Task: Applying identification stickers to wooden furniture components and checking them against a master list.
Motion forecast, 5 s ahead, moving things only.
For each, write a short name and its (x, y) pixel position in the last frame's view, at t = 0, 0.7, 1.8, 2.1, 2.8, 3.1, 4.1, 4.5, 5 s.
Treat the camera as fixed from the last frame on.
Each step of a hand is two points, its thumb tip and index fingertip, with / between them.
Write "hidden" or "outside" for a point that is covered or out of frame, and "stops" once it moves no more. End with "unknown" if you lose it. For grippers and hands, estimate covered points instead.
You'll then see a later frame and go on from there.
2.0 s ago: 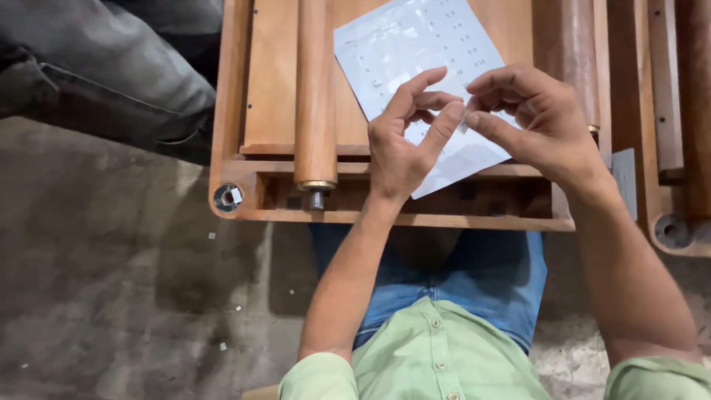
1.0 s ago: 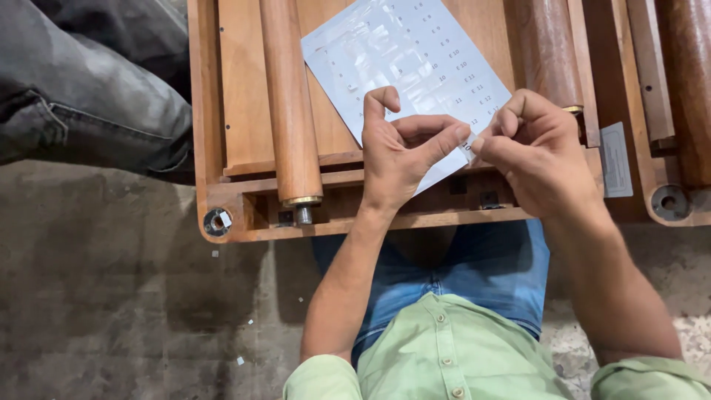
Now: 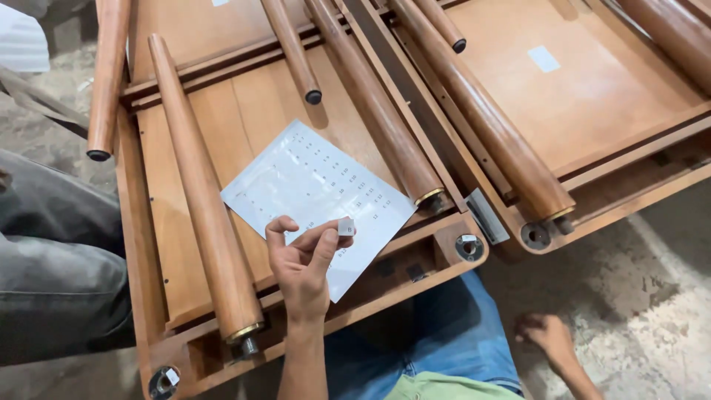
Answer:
small identification sticker: (347, 227) (339, 228) (342, 229) (346, 229) (342, 232) (345, 232) (355, 234) (384, 268) (387, 284)
left hand: (328, 233)/(298, 226) (321, 235)/(292, 226) (326, 233)/(297, 225) (331, 234)/(304, 225) (327, 236)/(298, 228) (330, 235)/(301, 225) (341, 241)/(319, 227) (365, 275)/(340, 253) (374, 291)/(340, 281)
right hand: (522, 327)/(518, 321) (513, 350)/(511, 343) (514, 357)/(513, 351) (517, 362)/(515, 355) (526, 364)/(522, 355) (522, 365)/(520, 357) (509, 347)/(518, 350) (444, 284)/(444, 264) (403, 280)/(404, 269)

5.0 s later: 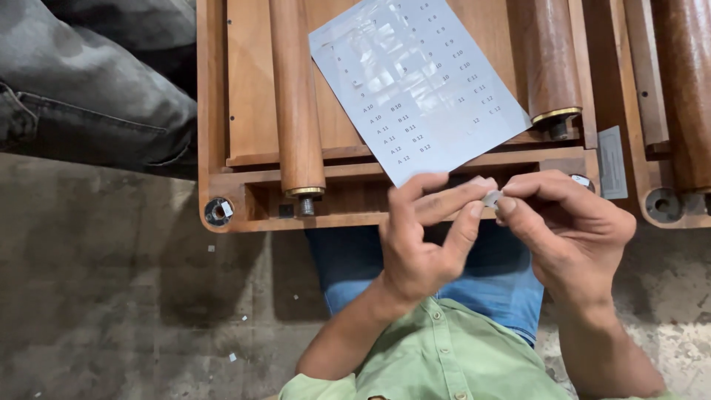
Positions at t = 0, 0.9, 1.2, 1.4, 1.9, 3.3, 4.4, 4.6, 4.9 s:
small identification sticker: (492, 200) (493, 226) (487, 227) (487, 230) (489, 238) (454, 234) hidden hidden (488, 182)
left hand: (477, 203)/(440, 177) (483, 219)/(433, 185) (475, 221)/(422, 192) (477, 223)/(420, 196) (478, 230)/(413, 221) (292, 281)/(278, 286) (285, 256)/(282, 245) (282, 259)/(279, 255) (246, 267)/(236, 263)
right hand: (509, 201)/(516, 189) (508, 220)/(511, 209) (501, 224)/(505, 212) (504, 224)/(504, 217) (503, 231)/(500, 219) (457, 242)/(452, 235) (526, 185)/(526, 183) unknown

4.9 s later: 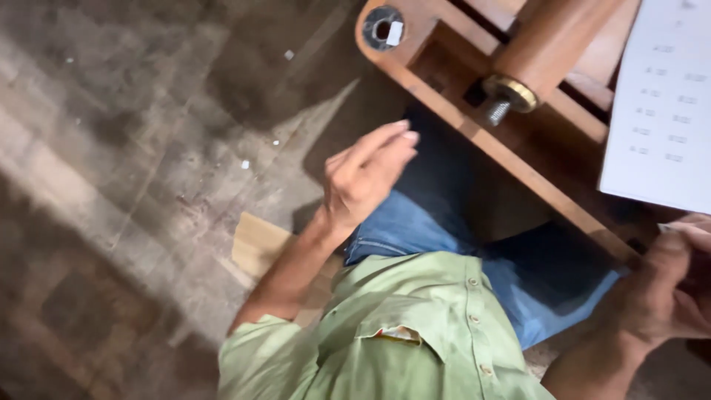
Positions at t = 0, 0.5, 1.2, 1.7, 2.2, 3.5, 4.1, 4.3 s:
tapered wooden leg with brass ring: (550, 44) (598, 23) outside outside outside outside outside outside
small identification sticker: (667, 228) (676, 236) (673, 236) (682, 237) (694, 224) outside hidden hidden
left hand: (404, 146)/(410, 136) (560, 127)/(575, 114) (545, 83)/(566, 81) (566, 80)/(656, 44) (660, 33)/outside outside outside outside
right hand: (670, 245)/(675, 248) (686, 242)/(694, 245) (671, 239)/(683, 243) (686, 240)/(698, 244) (705, 224)/outside outside outside outside

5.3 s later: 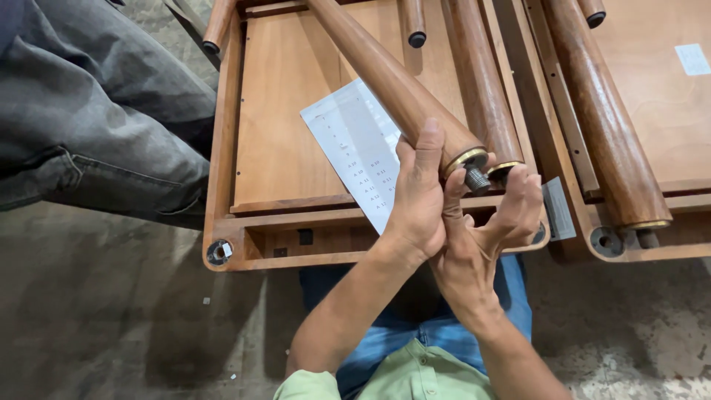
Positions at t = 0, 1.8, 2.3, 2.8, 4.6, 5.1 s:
white printed sticker sheet: (358, 150) (407, 103) (505, 121) (574, 134) outside outside
tapered wooden leg with brass ring: (380, 72) (303, 59) (201, 61) stops
left hand: (430, 126)/(444, 132) (322, 191)/(287, 156) (310, 204)/(267, 168) (408, 339)/(410, 333) unknown
right hand: (449, 205)/(452, 170) (563, 171)/(531, 143) unknown

